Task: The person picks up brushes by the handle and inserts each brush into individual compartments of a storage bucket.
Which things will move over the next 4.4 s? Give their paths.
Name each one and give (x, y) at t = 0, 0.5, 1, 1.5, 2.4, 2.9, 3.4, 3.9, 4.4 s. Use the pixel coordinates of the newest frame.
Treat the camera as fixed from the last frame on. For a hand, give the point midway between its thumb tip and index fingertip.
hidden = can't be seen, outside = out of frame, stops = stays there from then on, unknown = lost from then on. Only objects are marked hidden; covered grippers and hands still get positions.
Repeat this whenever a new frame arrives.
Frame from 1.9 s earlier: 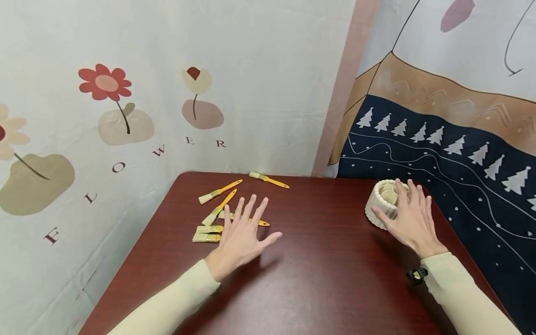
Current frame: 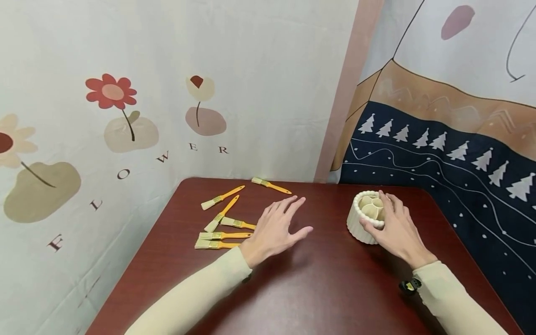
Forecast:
white ribbed storage bucket: (368, 217) (354, 221) (343, 225) (333, 228) (315, 229) stops
left hand: (301, 214) (306, 208) (316, 215) (317, 220) (296, 221) (287, 221) (249, 216) (234, 221) (231, 223)
right hand: (365, 206) (349, 211) (337, 218) (325, 220) (312, 221) stops

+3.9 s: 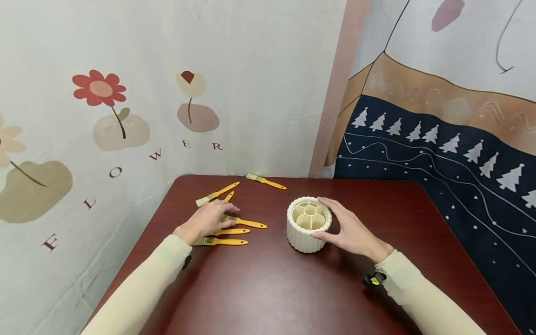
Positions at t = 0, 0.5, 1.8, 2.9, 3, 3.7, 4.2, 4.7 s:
yellow-handled brush: (243, 221) (244, 222) (239, 208) (252, 198) (253, 198) (261, 194) (268, 196) (273, 197)
left hand: (229, 218) (226, 220) (226, 210) (241, 200) (242, 199) (249, 194) (256, 195) (263, 194)

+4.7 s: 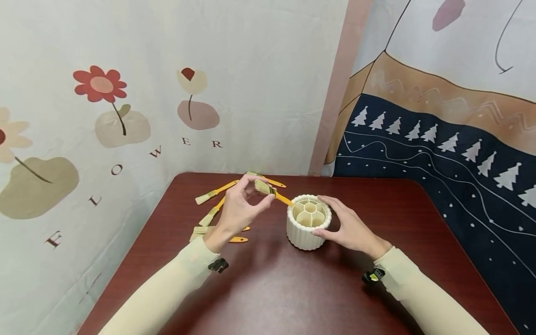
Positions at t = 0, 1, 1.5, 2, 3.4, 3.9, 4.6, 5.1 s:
yellow-handled brush: (275, 194) (289, 196) (293, 199) stops
yellow-handled brush: (209, 231) (209, 231) (209, 231) (209, 231) (209, 231) (222, 225) (222, 223) (223, 218)
left hand: (263, 191) (281, 191) (285, 195) (284, 199) (225, 220) (211, 230) (209, 230) (210, 226)

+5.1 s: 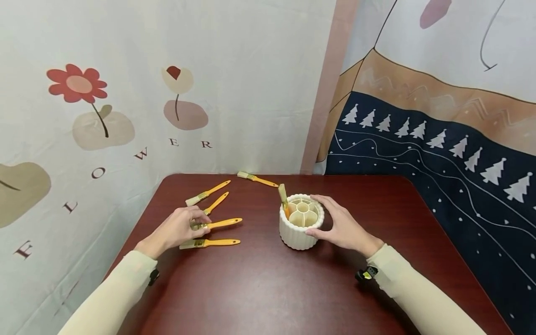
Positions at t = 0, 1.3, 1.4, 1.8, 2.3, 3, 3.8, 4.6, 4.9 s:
yellow-handled brush: (214, 225) (224, 207) (224, 206) (226, 204) (231, 205) (237, 206) (247, 204) (260, 196) (268, 198)
left hand: (201, 230) (215, 208) (215, 207) (218, 205) (223, 207) (230, 207) (241, 205) (253, 196) (259, 197)

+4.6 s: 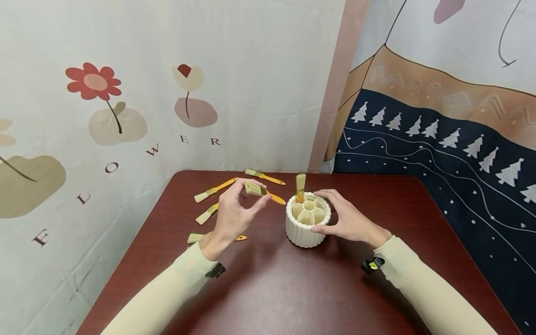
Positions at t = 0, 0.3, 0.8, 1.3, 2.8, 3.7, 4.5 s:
yellow-handled brush: (266, 193) (274, 195) (283, 199) (291, 203) (291, 205) (294, 199) (294, 199)
left hand: (259, 193) (265, 194) (275, 197) (284, 202) (285, 205) (262, 209) (233, 223)

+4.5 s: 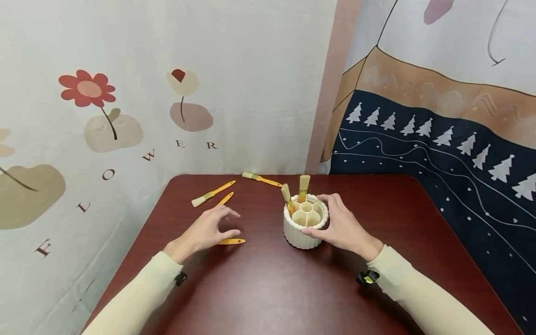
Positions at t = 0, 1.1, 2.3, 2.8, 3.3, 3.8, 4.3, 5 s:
yellow-handled brush: (222, 242) (214, 243) (229, 223) (232, 214) (237, 211) (243, 210) (253, 209) (268, 211)
left hand: (231, 226) (203, 245) (215, 229) (220, 218) (225, 212) (229, 212) (236, 212) (249, 212)

